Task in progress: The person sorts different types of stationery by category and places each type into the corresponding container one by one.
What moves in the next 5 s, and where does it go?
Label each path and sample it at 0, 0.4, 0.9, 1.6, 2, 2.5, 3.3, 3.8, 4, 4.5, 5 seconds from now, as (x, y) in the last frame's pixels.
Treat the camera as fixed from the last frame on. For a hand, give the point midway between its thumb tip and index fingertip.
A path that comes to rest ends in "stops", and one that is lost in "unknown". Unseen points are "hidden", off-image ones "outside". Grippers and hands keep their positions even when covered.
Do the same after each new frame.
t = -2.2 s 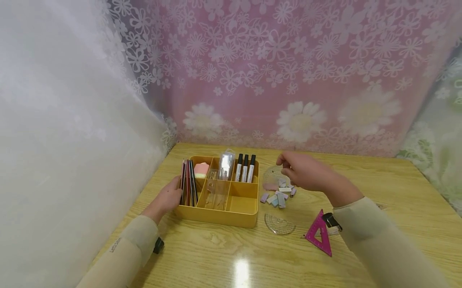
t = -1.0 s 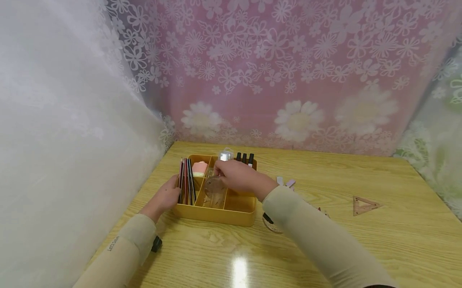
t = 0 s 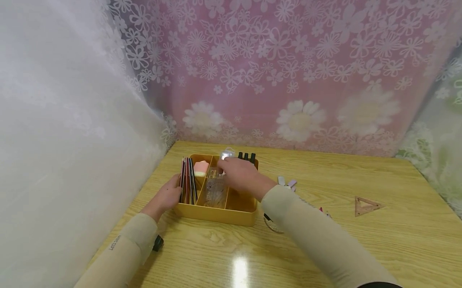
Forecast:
magenta set square: (321, 210) (321, 210) (321, 210) (321, 210) (318, 233) (317, 233) (318, 233) (317, 219) (314, 216) (293, 201) (251, 187)
right hand: (227, 175) (243, 178) (269, 186) (312, 204) (320, 216) (322, 218) (323, 217) (320, 196) (317, 190) (298, 174) (257, 160)

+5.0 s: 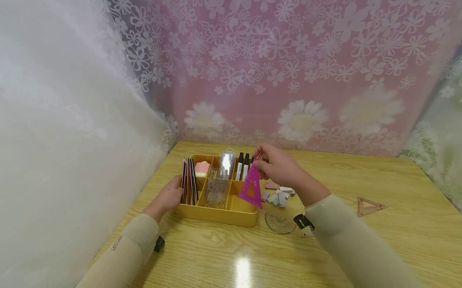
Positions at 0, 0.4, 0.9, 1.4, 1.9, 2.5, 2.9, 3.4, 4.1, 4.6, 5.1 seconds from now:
magenta set square: (251, 188) (224, 184) (214, 192) (211, 196) stops
clear set square: (308, 234) (308, 234) (308, 234) (308, 234) (308, 234) (308, 234) (308, 234) (308, 234) (322, 229) stops
right hand: (258, 160) (232, 159) (215, 165) (213, 174) (216, 178) (228, 182) (245, 182) (280, 190) (328, 220) stops

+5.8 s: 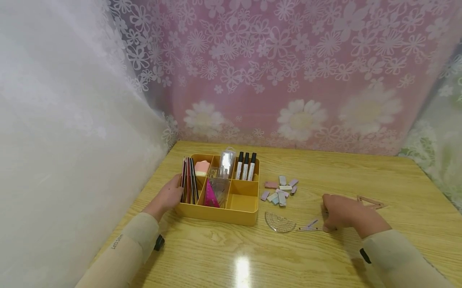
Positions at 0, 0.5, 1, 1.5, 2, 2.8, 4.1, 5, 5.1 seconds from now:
clear set square: (316, 225) (314, 221) (322, 216) (305, 195) (272, 179) (223, 175) (212, 185) (214, 194) (214, 194)
right hand: (327, 219) (328, 216) (331, 215) (310, 194) (278, 179) (231, 171) (220, 179) (249, 177) (254, 178)

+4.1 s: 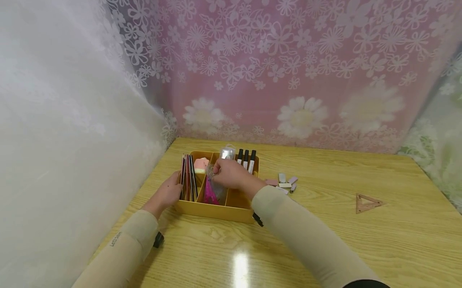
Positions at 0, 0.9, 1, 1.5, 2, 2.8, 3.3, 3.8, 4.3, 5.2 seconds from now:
clear set square: (212, 182) (214, 191) stops
clear protractor: (274, 218) (274, 218) (274, 218) (274, 218) (272, 217) (272, 220) (272, 217) (279, 215) (280, 194) (246, 171)
right hand: (220, 176) (249, 175) (253, 176) (272, 193) (279, 218) (281, 221) (279, 218) (286, 217) (276, 189) (250, 168)

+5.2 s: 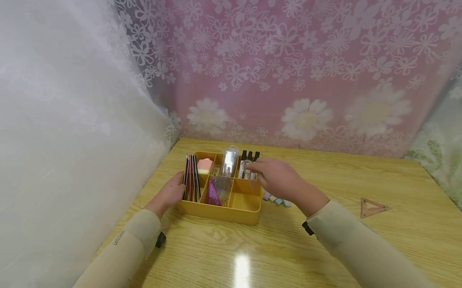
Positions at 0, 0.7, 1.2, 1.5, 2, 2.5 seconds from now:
clear protractor: (250, 172) (222, 174) (221, 187) stops
right hand: (254, 170) (229, 166) (228, 171) (231, 172) (247, 173) (276, 181)

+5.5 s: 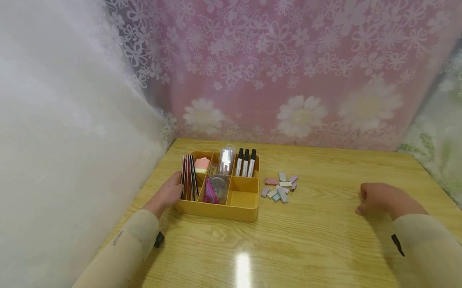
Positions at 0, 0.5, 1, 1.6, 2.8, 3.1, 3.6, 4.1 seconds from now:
pale pink transparent set square: (365, 200) (344, 193) (291, 178) (238, 169) (214, 191) stops
right hand: (362, 203) (338, 189) (294, 167) (241, 161) (223, 169) (236, 167) (270, 167) (286, 180)

